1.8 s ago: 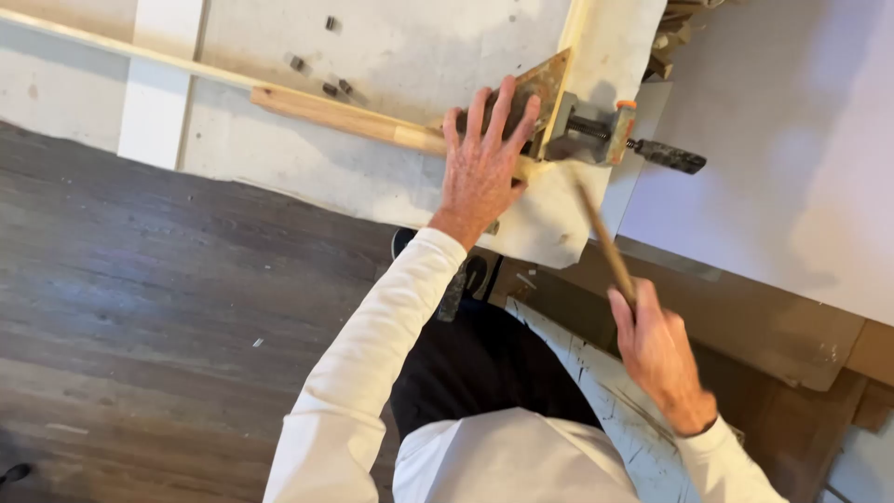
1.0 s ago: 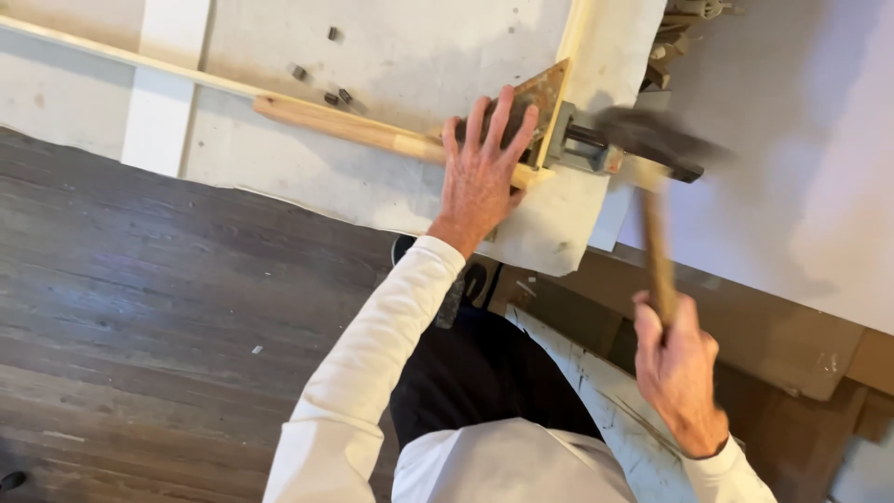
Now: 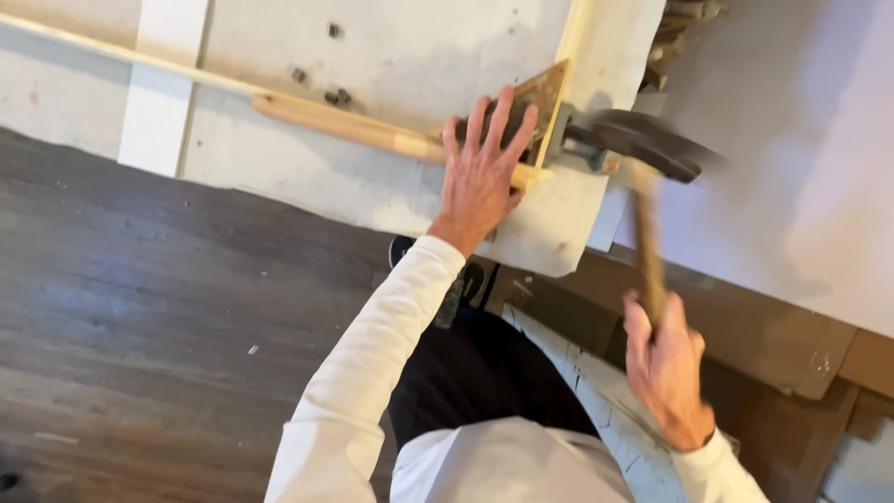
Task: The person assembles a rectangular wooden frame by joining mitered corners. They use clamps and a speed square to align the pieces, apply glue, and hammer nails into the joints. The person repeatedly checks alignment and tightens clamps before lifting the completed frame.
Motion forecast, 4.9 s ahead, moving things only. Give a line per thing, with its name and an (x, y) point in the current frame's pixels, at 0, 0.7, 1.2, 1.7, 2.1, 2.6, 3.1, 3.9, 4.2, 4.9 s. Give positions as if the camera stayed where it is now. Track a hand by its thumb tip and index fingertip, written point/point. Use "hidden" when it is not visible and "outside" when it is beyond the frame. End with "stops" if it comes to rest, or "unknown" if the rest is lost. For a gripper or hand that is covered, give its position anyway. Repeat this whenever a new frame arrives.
wooden-handled hammer: (647, 238) (670, 286) (467, 237) (253, 163) (289, 156) stops
black clamp screw handle: (667, 166) (667, 166) (667, 166) (667, 166) (667, 166) (652, 162) (650, 178) (662, 173) stops
black clamp screw handle: (448, 302) (448, 302) (448, 302) (448, 302) (448, 302) (450, 283) (455, 291) (451, 306) (444, 319) (448, 313)
left hand: (518, 193)/(532, 109) (530, 209)/(542, 150) (461, 332)/(456, 331) (339, 304)/(328, 333) (425, 302)/(420, 288) (481, 270)/(446, 298) (484, 300)/(451, 304) (441, 298)/(447, 314) (445, 310)/(458, 320) (437, 308)/(467, 319)
right hand: (636, 306)/(635, 304) (663, 361)/(653, 359) (531, 315)/(532, 270) (321, 202)/(318, 167) (537, 165)/(539, 135) (624, 180)/(655, 175) (635, 175)/(644, 168) (676, 170)/(666, 184) (666, 184)/(680, 165) (672, 185)/(684, 166)

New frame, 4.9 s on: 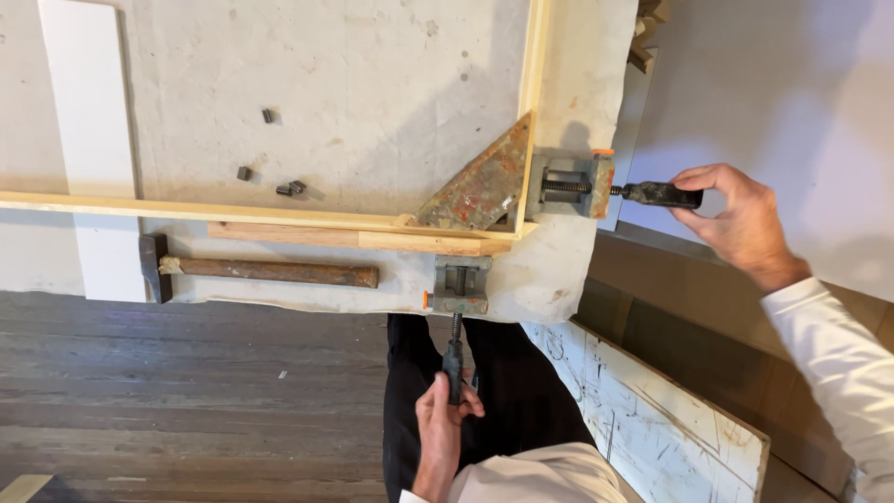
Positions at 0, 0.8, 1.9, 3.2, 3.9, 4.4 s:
rectangular wooden frame: (179, 210) (179, 210) (179, 210) (181, 204) (199, 206) (219, 200)
paint-stained triangular block: (486, 186) (486, 186) (495, 167) (376, 104) stops
short wooden strip: (360, 239) (360, 239) (360, 239) (360, 239) (360, 239) (383, 235)
left hand: (440, 374)/(473, 374) (456, 378)/(444, 378) (500, 215)/(470, 132) (413, 233)/(419, 205) (405, 253)/(417, 200) (414, 256)/(409, 240)
right hand: (672, 207)/(683, 188) (668, 213)/(701, 199) (694, 192)/(688, 171) (525, 115)/(539, 96) (535, 95)/(556, 93) (538, 83)/(554, 81)

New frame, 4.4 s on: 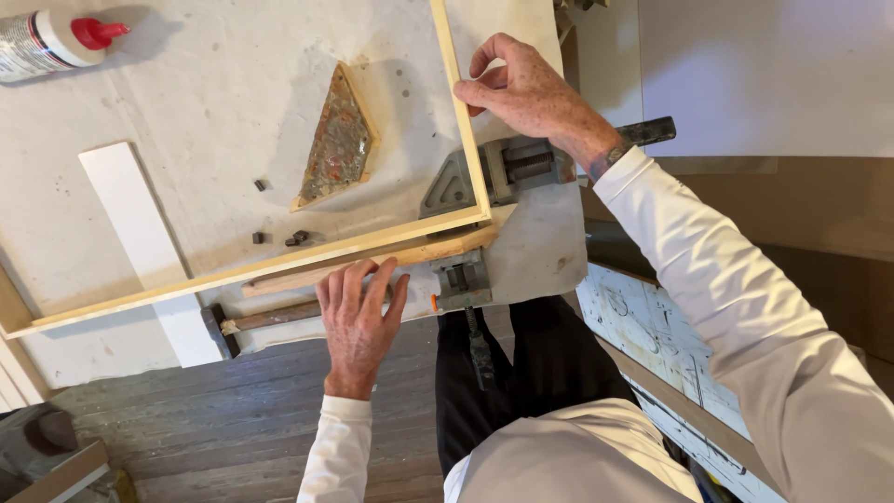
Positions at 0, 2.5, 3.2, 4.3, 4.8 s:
rectangular wooden frame: (237, 274) (262, 249) stops
short wooden strip: (377, 261) (344, 275) (344, 275) (342, 267) (343, 265)
yellow and black utility knife: hidden outside (312, 361) (509, 283) (519, 274)
left hand: (405, 273)/(393, 262) outside (297, 433)/(286, 402) (434, 263)/(438, 230) (434, 264)/(437, 231)
right hand: (457, 89)/(474, 80) (484, 192)/(484, 170) (266, 425)/(241, 384) (484, 268)/(477, 243) (491, 268)/(483, 239)

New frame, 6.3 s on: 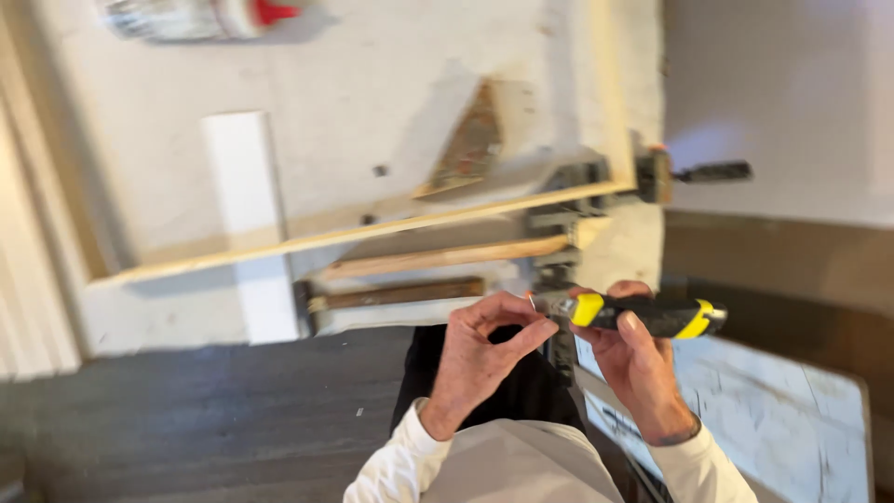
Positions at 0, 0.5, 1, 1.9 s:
yellow and black utility knife: (640, 316) (429, 362) (56, 415) (119, 319)
left hand: (552, 327)/(537, 319) (222, 400)/(233, 398) outside (273, 475)/(281, 466)
right hand: (624, 319)/(613, 296) (408, 368)/(400, 346) (78, 410)/(38, 405) (139, 326)/(113, 331)

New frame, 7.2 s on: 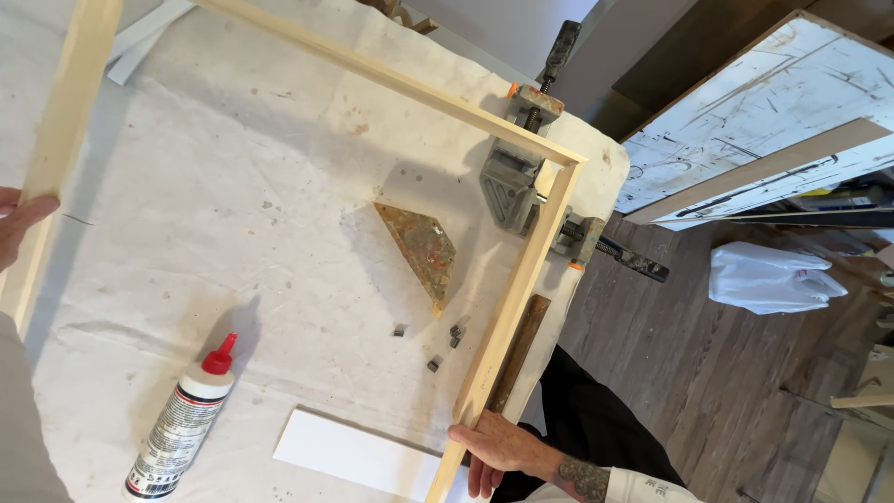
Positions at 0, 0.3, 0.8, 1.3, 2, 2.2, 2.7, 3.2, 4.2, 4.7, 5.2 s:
paint-stained triangular block: (420, 251) (420, 251) (420, 251) (420, 251) (420, 251) (420, 251) (436, 235) (501, 176) (507, 180) (502, 189) (502, 189)
right hand: (449, 434)/(476, 486) (449, 434)/(468, 483) (443, 431)/(454, 475) (448, 429)/(464, 479) (487, 429)/(486, 434) (599, 244)/(596, 224) (480, 135)/(445, 102) (466, 124)/(430, 100) (465, 119)/(430, 99) (498, 90)/(469, 80) (650, 240)/(634, 226)

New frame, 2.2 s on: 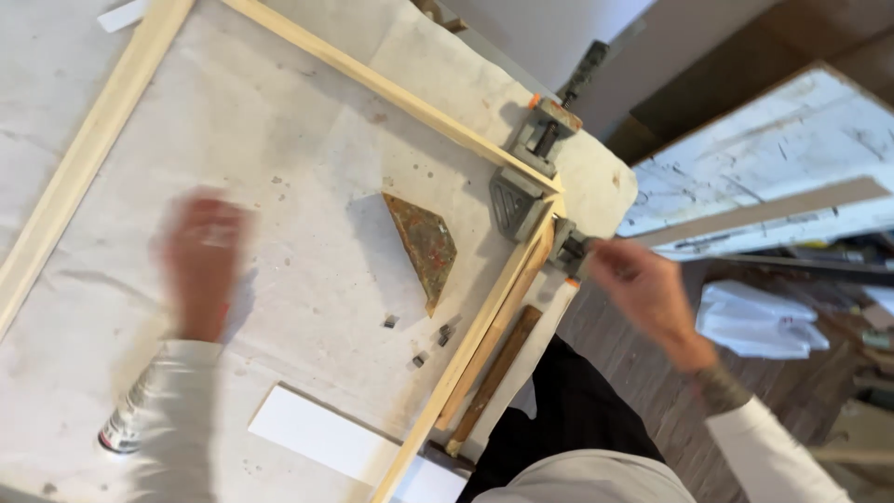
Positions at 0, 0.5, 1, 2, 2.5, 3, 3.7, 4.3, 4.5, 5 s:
paint-stained triangular block: (422, 246) (435, 234) (507, 185) (512, 189) (506, 198) stops
short wooden strip: (496, 328) (496, 328) (496, 328) (496, 328) (496, 328) (491, 313) (522, 258) stops
left hand: (230, 224)/(225, 203) (456, 256)/(425, 236) (516, 208)/(487, 189) (528, 208)/(513, 196) (527, 253)/(499, 236) (510, 319)/(512, 301) (539, 267)/(554, 240) (547, 242)/(555, 239) stops
right hand: (593, 265)/(593, 246) (492, 142)/(462, 105) (480, 130)/(448, 101) (480, 125)/(449, 100) (517, 101)/(489, 87) (644, 268)/(630, 252) (637, 309)/(629, 273) (627, 292)/(620, 302) (632, 307)/(631, 278) (639, 290)/(620, 284)

